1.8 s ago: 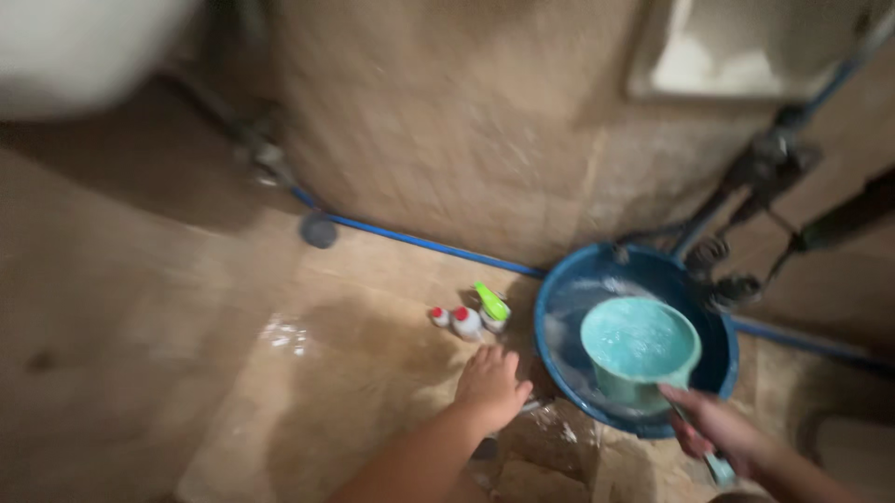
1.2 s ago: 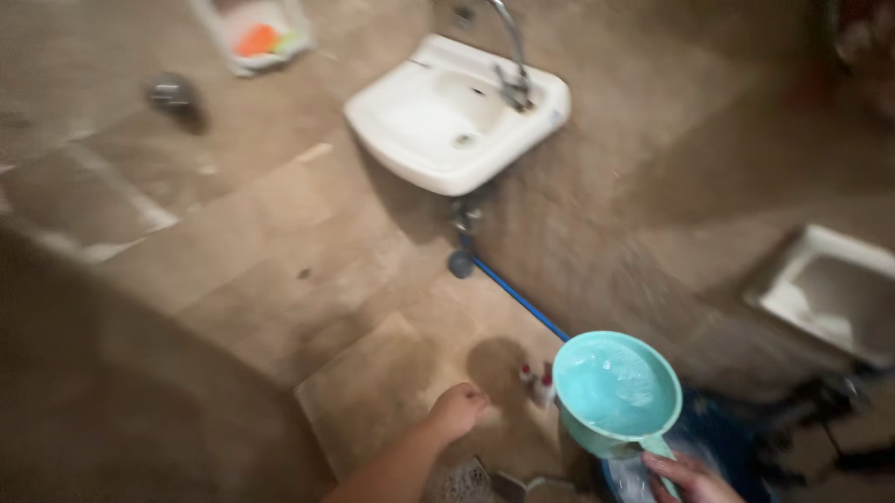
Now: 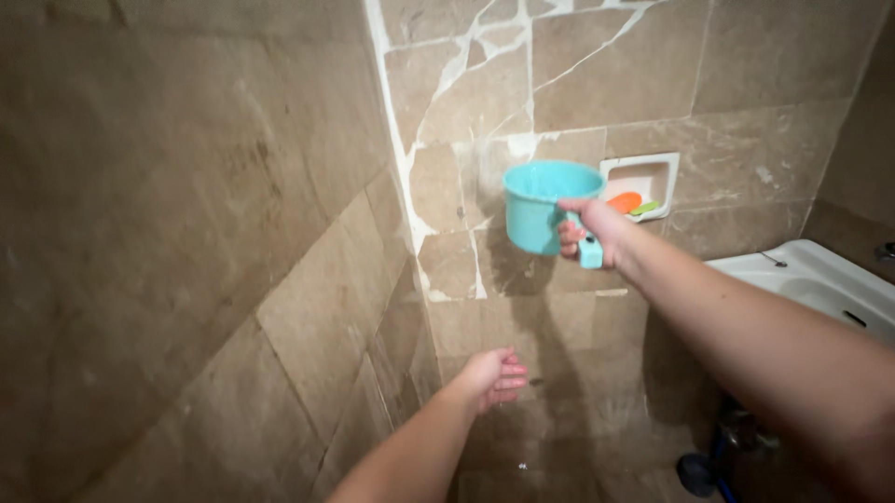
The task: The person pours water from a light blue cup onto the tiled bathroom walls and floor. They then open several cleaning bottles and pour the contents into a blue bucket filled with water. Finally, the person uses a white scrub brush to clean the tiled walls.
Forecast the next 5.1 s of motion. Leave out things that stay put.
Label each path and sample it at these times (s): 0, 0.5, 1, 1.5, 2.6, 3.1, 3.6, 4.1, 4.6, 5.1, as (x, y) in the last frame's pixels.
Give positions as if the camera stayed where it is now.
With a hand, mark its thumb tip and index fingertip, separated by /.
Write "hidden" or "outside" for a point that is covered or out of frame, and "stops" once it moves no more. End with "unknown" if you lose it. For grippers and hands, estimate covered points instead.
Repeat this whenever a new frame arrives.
light blue plastic dipper cup: (551, 207) (623, 385) (669, 461) (661, 333) (466, 390) outside hidden hidden outside hidden
left hand: (510, 349)/(518, 361) (525, 383)/(535, 393) (521, 449)/(530, 459) (505, 450)/(514, 456) (292, 472)/(329, 470) outside outside outside outside outside
right hand: (560, 203)/(567, 219) (633, 395)/(648, 417) (667, 436)/(679, 445) (667, 336)/(674, 353) (508, 359)/(520, 378) outside unknown

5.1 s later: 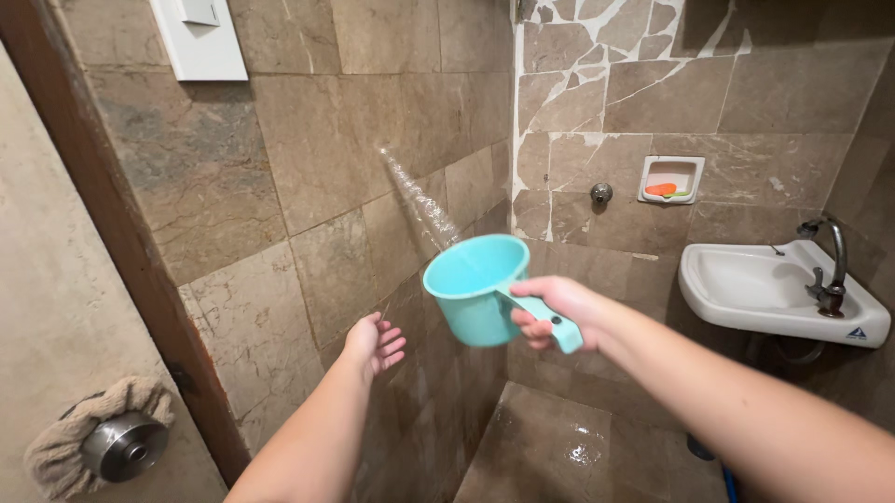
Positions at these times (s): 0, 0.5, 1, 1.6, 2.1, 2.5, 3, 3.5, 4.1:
light blue plastic dipper cup: (480, 289) (540, 425) (628, 416) (542, 394) (579, 460) outside outside outside outside
left hand: (377, 316)/(390, 324) (421, 393)/(432, 402) (527, 497)/outside (468, 454)/(476, 464) (483, 422)/(493, 432) (521, 437)/(527, 445) (601, 480)/(609, 492) outside outside
right hand: (513, 288)/(526, 310) (579, 462)/(558, 465) (588, 496)/(583, 473) (529, 425)/(529, 432) (578, 479)/(578, 489) outside outside outside outside

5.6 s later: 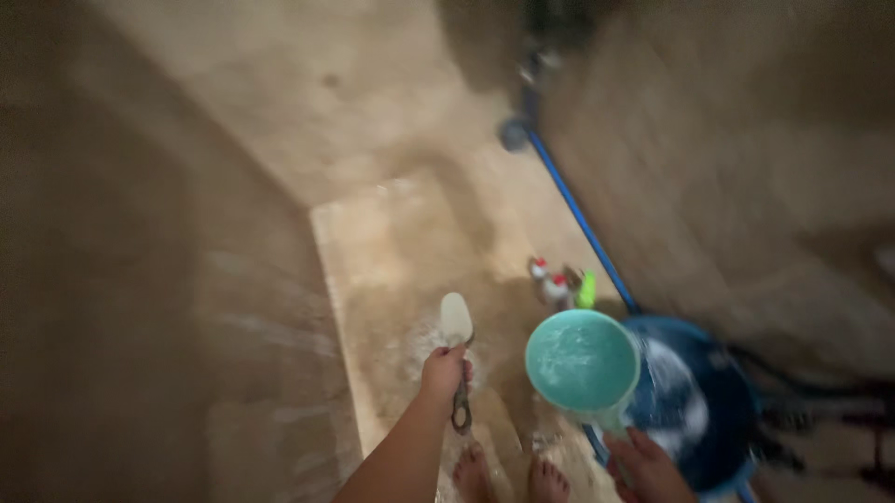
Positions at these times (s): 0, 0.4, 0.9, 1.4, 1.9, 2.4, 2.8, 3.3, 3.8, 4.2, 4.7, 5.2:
light blue plastic dipper cup: (583, 363) (376, 318) (187, 285) (351, 299) (136, 200) (334, 289) (247, 343) (338, 380) (527, 365) (574, 358) (669, 407) (701, 493)
white scrub brush with grey handle: (457, 349) (326, 374) (225, 307) (274, 358) (211, 304) (234, 314) (292, 400) (276, 416) (367, 360) (443, 337) (522, 366) (552, 385)
left hand: (462, 345)/(463, 354) (315, 375)/(325, 382) (198, 311)/(213, 318) (259, 364)/(269, 368) (187, 313)/(203, 315) (225, 329)/(233, 330) (286, 412)/(293, 410) (268, 432)/(272, 431) (363, 374)/(372, 382) (445, 347)/(453, 355) (530, 371)/(534, 379) (563, 388)/(567, 398)
right hand: (606, 437)/(607, 438) (407, 363)/(407, 366) (278, 317)/(301, 332) (367, 296)/(377, 308) (188, 212)/(211, 243) (366, 294)/(384, 313) (318, 375)/(326, 370) (410, 390)/(418, 408) (565, 399)/(567, 429) (604, 400)/(589, 413) (690, 450)/(673, 466) (708, 498)/outside

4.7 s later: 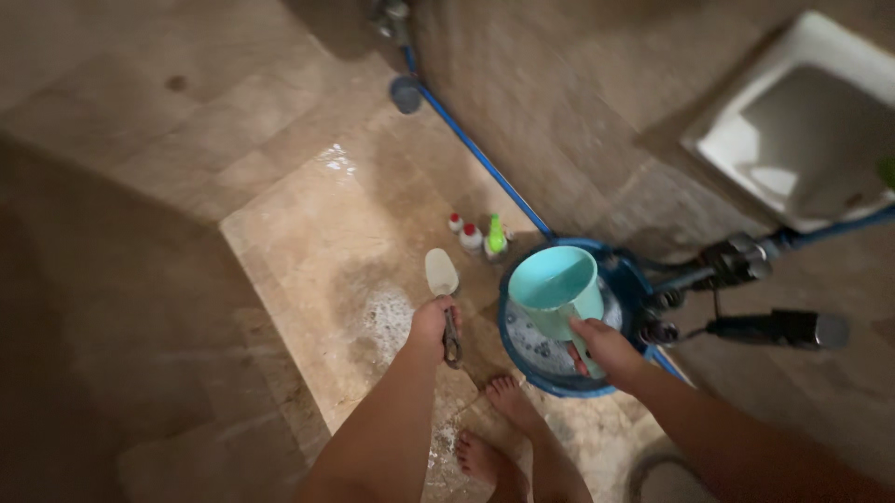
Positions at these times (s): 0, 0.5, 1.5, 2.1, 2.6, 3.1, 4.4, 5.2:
light blue plastic dipper cup: (557, 291) (605, 352) hidden hidden hidden hidden hidden hidden
white scrub brush with grey handle: (446, 298) (476, 304) (291, 220) (116, 153) (90, 68) outside outside outside
left hand: (448, 298)/(453, 304) (479, 304)/(484, 312) (309, 233)/(311, 227) (149, 167)/(156, 158) (104, 105)/(122, 102) (66, 57)/(91, 58) outside outside
right hand: (575, 318)/(568, 334) (610, 354)/(608, 369) (313, 240)/(309, 248) (138, 173)/(145, 183) (121, 89)/(143, 100) outside outside outside

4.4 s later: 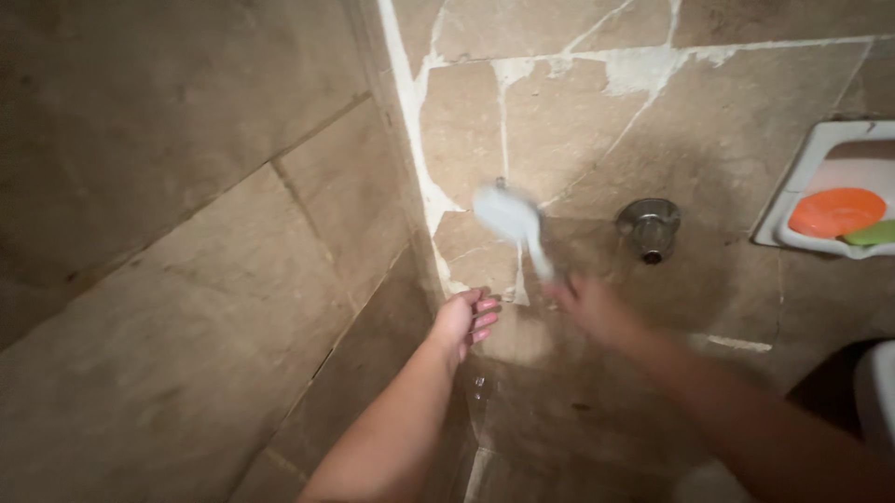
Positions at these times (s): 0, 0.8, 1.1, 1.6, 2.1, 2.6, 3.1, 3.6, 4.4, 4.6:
white scrub brush with grey handle: (531, 247) (529, 285) (501, 220) (574, 240) (603, 248) (603, 249) (607, 289) (640, 258) (747, 260) (692, 306)
left hand: (476, 293)/(488, 293) (477, 313)/(487, 305) (484, 314)/(494, 313) (500, 320)/(515, 324) (550, 315)/(562, 320) (599, 273)/(609, 280) (616, 308)/(620, 316) (584, 325)/(589, 333) (603, 342)/(611, 352) (604, 342)/(613, 352)
right hand: (552, 293)/(563, 304) (543, 314)/(549, 317) (517, 258)/(529, 268) (590, 288)/(597, 306) (611, 296)/(608, 331) (611, 296)/(595, 318) (617, 324)/(624, 335) (649, 311)/(665, 314) (715, 310)/(716, 319) (692, 331)/(694, 340)

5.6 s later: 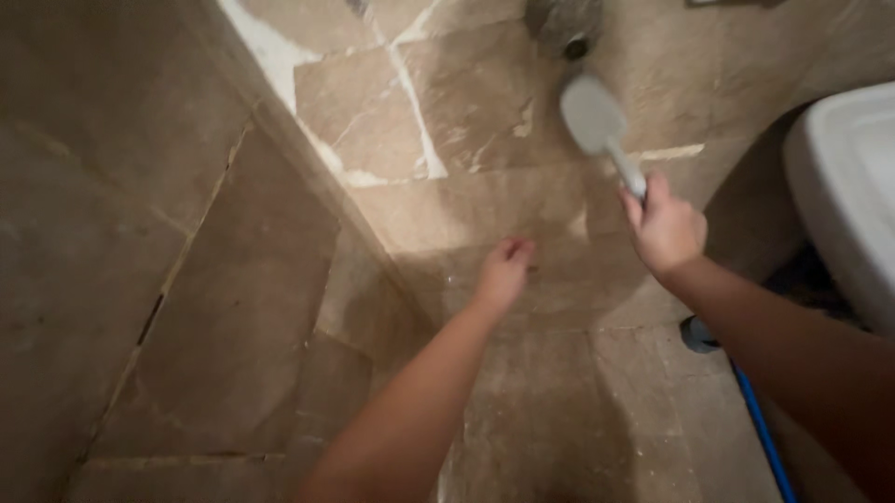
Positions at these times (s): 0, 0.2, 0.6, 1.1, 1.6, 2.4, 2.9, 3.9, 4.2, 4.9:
white scrub brush with grey handle: (613, 147) (598, 174) (612, 151) (624, 111) (643, 81) (626, 171) (659, 171) (551, 197) (566, 213) (575, 208)
left hand: (528, 245)/(527, 243) (527, 250)/(529, 247) (519, 260)/(508, 240) (514, 216)/(510, 166) (520, 207)/(510, 133) (521, 208)/(524, 137) (509, 206)/(523, 140) (465, 202)/(464, 193) (504, 286)/(503, 286) (549, 251)/(549, 256)
right hand: (622, 192)/(645, 190) (613, 209)/(643, 206) (632, 192)/(659, 180) (622, 164)/(641, 173) (644, 126)/(654, 127) (628, 205)/(645, 203) (653, 205)/(668, 203) (577, 223)/(599, 216) (594, 238)/(604, 230) (613, 224)/(620, 216)

